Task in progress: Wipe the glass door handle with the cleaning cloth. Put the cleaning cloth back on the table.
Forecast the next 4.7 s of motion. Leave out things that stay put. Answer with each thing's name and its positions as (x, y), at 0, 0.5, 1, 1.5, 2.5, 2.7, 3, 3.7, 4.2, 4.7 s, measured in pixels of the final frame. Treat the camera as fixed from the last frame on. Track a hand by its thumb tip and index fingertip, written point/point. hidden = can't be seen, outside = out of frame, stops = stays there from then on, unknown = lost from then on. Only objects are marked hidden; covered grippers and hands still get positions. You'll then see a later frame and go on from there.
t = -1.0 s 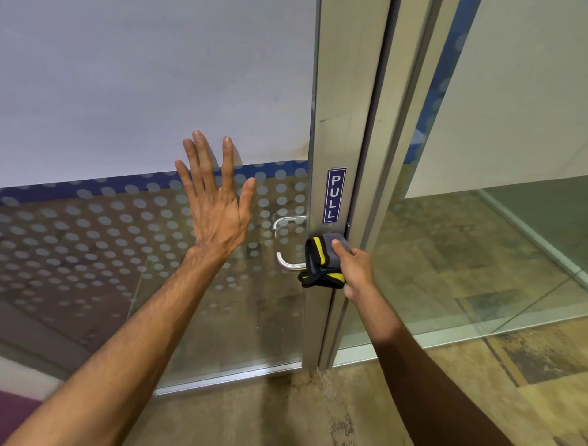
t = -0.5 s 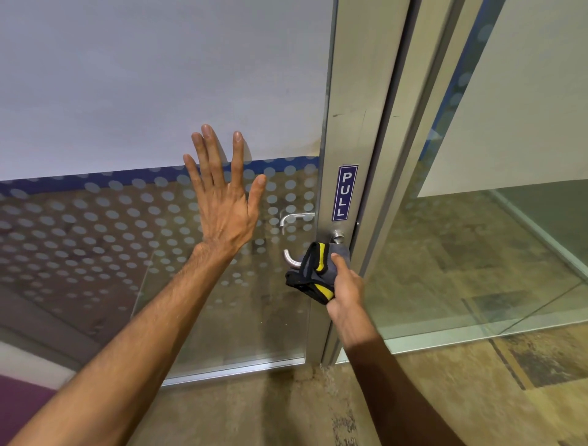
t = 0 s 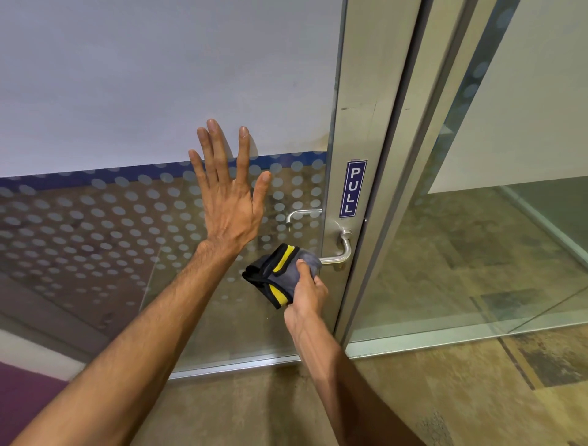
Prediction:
grey cleaning cloth with yellow and black trim: (281, 274) (268, 273) (252, 274) (289, 281) (340, 354) (351, 377) (368, 395) outside outside hidden
left hand: (267, 165)/(239, 128) (269, 165)/(240, 128) (267, 167)/(238, 129) (259, 187)/(250, 171) (326, 346)/(315, 315) (325, 359)/(314, 337) (325, 361)/(320, 363) (374, 428)/outside outside unknown
right hand: (295, 263)/(295, 267) (283, 263)/(283, 265) (262, 251)/(251, 253) (307, 246)/(290, 256) (371, 349)/(359, 319) (386, 369)/(371, 335) (405, 383)/(380, 348) outside unknown

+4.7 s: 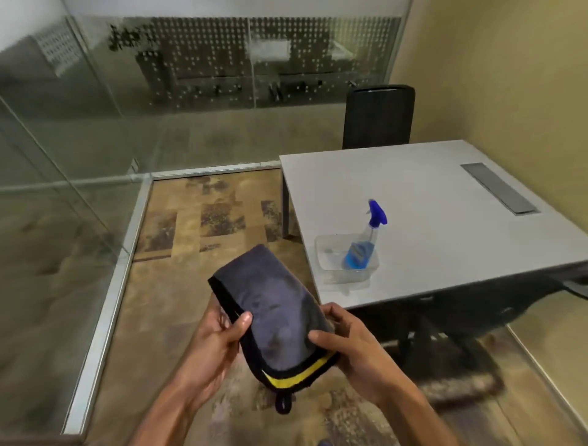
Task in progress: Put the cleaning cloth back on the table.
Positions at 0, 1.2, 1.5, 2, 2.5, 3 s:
grey cleaning cloth with yellow and black trim: (273, 319) (346, 230) (341, 235) (337, 244) stops
left hand: (250, 315)/(246, 281) (342, 227)/(331, 210) (334, 225)/(331, 219) (330, 234)/(328, 227) (325, 237)/(328, 235) (322, 237)/(325, 232)
right hand: (304, 335)/(305, 323) (362, 243)/(362, 228) (355, 245)/(358, 244) (348, 257)/(356, 255) (351, 259)/(348, 257) (330, 260)/(334, 254)

